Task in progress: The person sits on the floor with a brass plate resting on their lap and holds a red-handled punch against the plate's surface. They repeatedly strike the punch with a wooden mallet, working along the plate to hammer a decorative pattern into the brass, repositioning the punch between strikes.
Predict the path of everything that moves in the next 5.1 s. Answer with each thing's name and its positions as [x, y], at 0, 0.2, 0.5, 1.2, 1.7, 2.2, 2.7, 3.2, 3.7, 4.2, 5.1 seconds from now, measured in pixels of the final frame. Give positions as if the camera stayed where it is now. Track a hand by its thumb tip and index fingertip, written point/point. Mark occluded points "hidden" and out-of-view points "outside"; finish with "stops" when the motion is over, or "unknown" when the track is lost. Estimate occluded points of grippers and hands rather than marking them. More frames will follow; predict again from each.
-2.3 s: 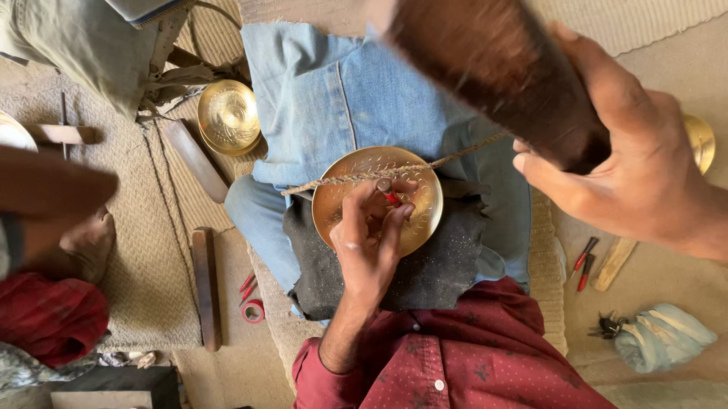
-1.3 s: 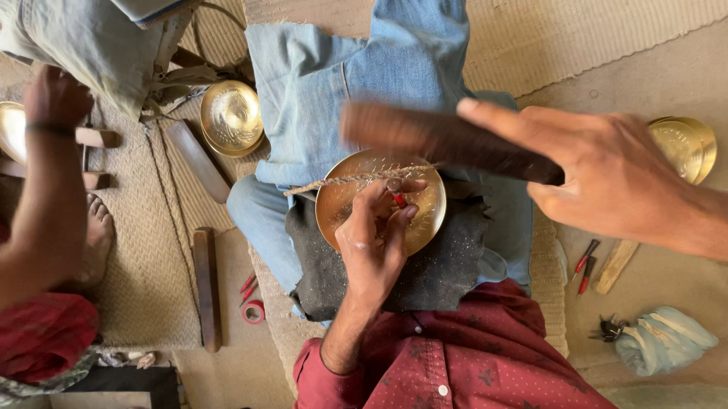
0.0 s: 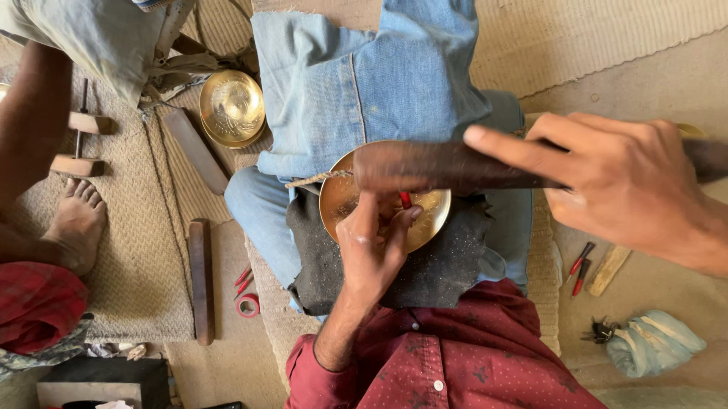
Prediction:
dark wooden mallet: [529, 164] [532, 163] [510, 131] [525, 107] [578, 195] [578, 188] [591, 201] [643, 227] [608, 218] [602, 214] [577, 204]
red-handled metal punch: [405, 200] [405, 197] [408, 198] [407, 197] [362, 200] [402, 176] [442, 191] [464, 218] [464, 216] [463, 217] [462, 207]
left hand: [414, 208]/[396, 183] [414, 207]/[397, 183] [414, 208]/[398, 176] [413, 207]/[398, 181] [384, 197]/[366, 179] [410, 192]/[402, 154] [446, 213]/[450, 170] [456, 233]/[487, 204] [457, 232]/[489, 199] [457, 231]/[489, 204] [461, 228]/[481, 193]
right hand: [562, 175]/[481, 135] [541, 186]/[479, 115] [539, 181]/[509, 78] [540, 165]/[541, 58] [501, 209]/[527, 162] [527, 240]/[544, 217] [542, 255]/[566, 233] [580, 266]/[657, 227] [592, 250]/[643, 208] [597, 249]/[633, 190] [601, 240]/[613, 193]

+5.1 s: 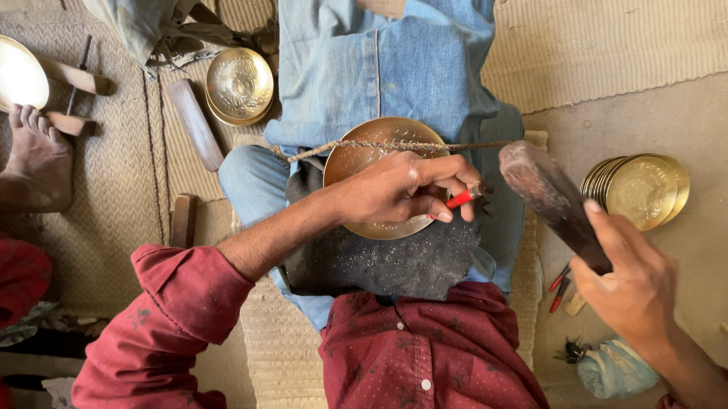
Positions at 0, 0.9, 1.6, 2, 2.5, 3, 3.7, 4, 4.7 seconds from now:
dark wooden mallet: [565, 216] [610, 210] [586, 216] [554, 219] [596, 215] [586, 214] [562, 219] [619, 212] [646, 209]
left hand: [455, 221]/[478, 188] [450, 221]/[478, 192] [447, 220]/[479, 194] [451, 223]/[465, 199] [452, 218]/[477, 189] [452, 221]/[476, 191] [455, 221]/[475, 195] [453, 219]/[476, 191] [455, 216]/[477, 186]
right hand: [584, 253]/[601, 206] [575, 248]/[620, 188] [579, 250]/[617, 188] [593, 249]/[575, 209] [584, 241]/[609, 211] [579, 248]/[613, 190] [603, 246]/[589, 201] [581, 240]/[616, 204] [596, 239]/[611, 223]

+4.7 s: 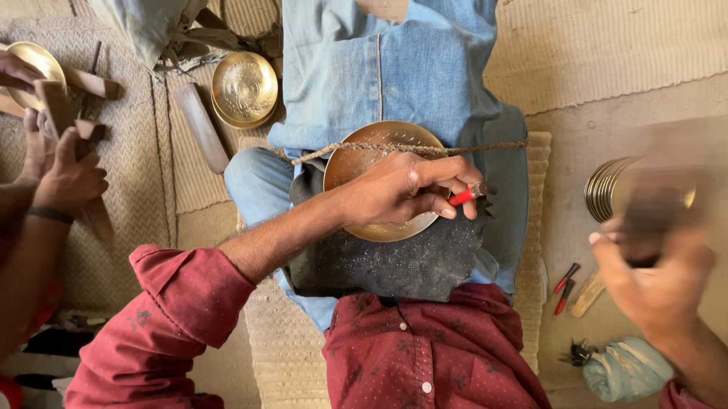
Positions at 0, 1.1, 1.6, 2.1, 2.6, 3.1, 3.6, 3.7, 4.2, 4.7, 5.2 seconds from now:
dark wooden mallet: [651, 210] [579, 210] [682, 203] [621, 227] [543, 172] [592, 120] [505, 141] [530, 175] [505, 144] [499, 166] [496, 172]
red-handled metal punch: [461, 198] [460, 201] [460, 201] [411, 174] [401, 187] [402, 186] [403, 186] [401, 188] [405, 186] [402, 189] [367, 196]
left hand: [457, 218]/[479, 188] [456, 219]/[475, 192] [456, 217]/[474, 190] [419, 185]/[410, 158] [411, 197]/[395, 166] [408, 196]/[399, 162] [409, 199]/[400, 169] [408, 198]/[397, 174] [410, 198]/[401, 168] [407, 195]/[399, 171] [371, 201]/[349, 178]
right hand: [600, 241]/[616, 224] [602, 244]/[617, 188] [607, 235]/[631, 220] [539, 235]/[575, 220] [515, 219]/[547, 172] [541, 188]/[593, 110] [535, 199]/[512, 115] [532, 197]/[505, 120] [534, 198]/[507, 119] [545, 191]/[495, 135] [535, 186]/[466, 145]

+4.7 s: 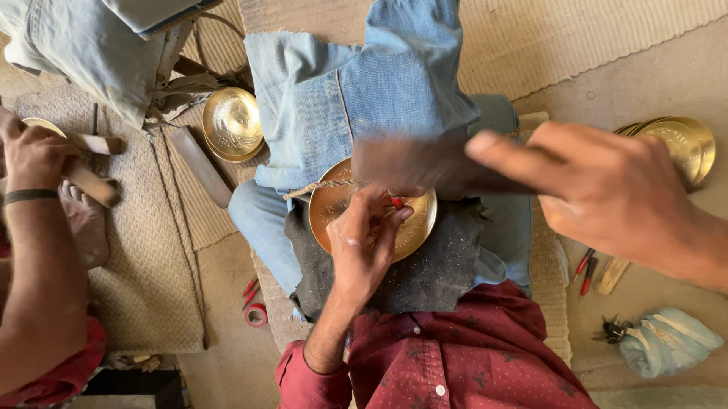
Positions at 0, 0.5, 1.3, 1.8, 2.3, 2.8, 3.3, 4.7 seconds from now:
dark wooden mallet: [489, 168] [486, 176] [430, 165] [481, 174] [434, 159] [479, 174] [484, 170] [470, 151]
red-handled metal punch: [397, 203] [363, 216] [368, 211] [370, 214] [370, 210] [367, 212] [363, 200] [386, 195]
left hand: [404, 208]/[391, 188] [369, 219]/[342, 202] [371, 218]/[354, 202] [374, 214]/[358, 210] [373, 220]/[359, 207] [372, 213]/[355, 204] [377, 204]/[346, 185] [392, 203]/[379, 182]
right hand: [542, 184]/[478, 141] [530, 182]/[450, 156] [491, 183]/[420, 134] [507, 178]/[415, 141] [499, 183]/[420, 130] [516, 176]/[429, 149] [530, 184]/[460, 146] [529, 180]/[472, 120]

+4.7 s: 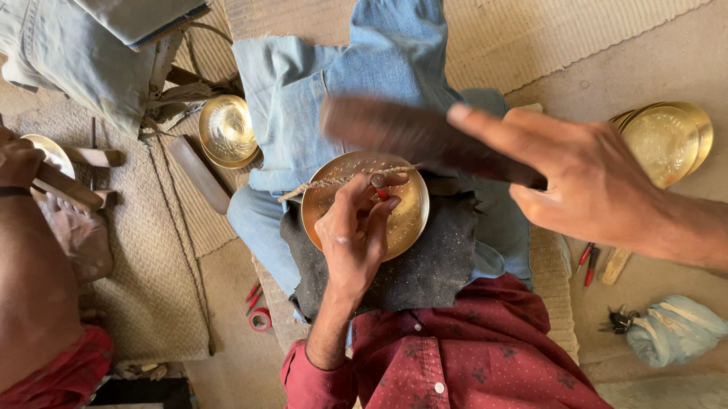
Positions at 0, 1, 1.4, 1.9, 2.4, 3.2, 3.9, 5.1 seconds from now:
dark wooden mallet: [461, 145] [486, 160] [474, 122] [490, 162] [471, 148] [492, 159] [577, 181] [626, 185]
red-handled metal punch: [381, 193] [379, 193] [386, 192] [389, 193] [388, 193] [383, 190] [425, 189] [455, 203]
left hand: [387, 202]/[372, 180] [388, 197]/[366, 177] [392, 202]/[382, 181] [392, 201]/[383, 187] [388, 202]/[383, 180] [392, 193]/[377, 171] [431, 206]/[420, 167] [453, 222]/[470, 189]
right hand: [522, 172]/[460, 114] [534, 162]/[454, 136] [509, 165]/[486, 120] [522, 175]/[471, 123] [534, 167]/[461, 136] [532, 173]/[475, 130] [522, 226]/[544, 211] [608, 225]/[643, 167]

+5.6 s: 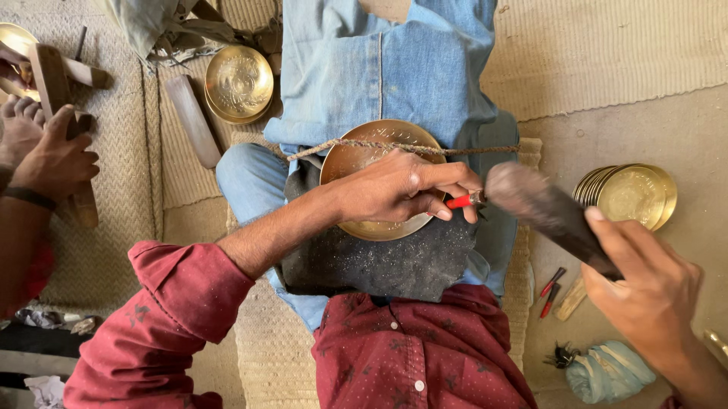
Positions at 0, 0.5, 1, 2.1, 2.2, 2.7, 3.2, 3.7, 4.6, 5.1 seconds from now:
dark wooden mallet: [563, 225] [564, 226] [562, 215] [452, 125] [448, 139] [447, 134] [452, 128] [445, 159] [521, 171] [442, 171]
red-handled metal punch: [458, 202] [458, 203] [456, 191] [322, 155] [323, 161] [330, 144] [332, 140] [333, 141] [351, 193] [348, 193]
left hand: [451, 217]/[478, 192] [450, 216]/[479, 189] [460, 205]/[477, 176] [325, 167]/[323, 137] [322, 171]/[326, 138] [326, 158]/[330, 128] [326, 157]/[331, 127] [328, 155]/[331, 127] [362, 196]/[336, 179] [358, 197]/[331, 181]
right hand: [586, 260]/[619, 208] [594, 256]/[605, 211] [572, 249]/[601, 202] [449, 185]/[470, 135] [446, 196]/[464, 145] [446, 193]/[465, 141] [448, 189]/[471, 137] [436, 214]/[458, 163] [496, 218]/[532, 176] [473, 204]/[467, 133]

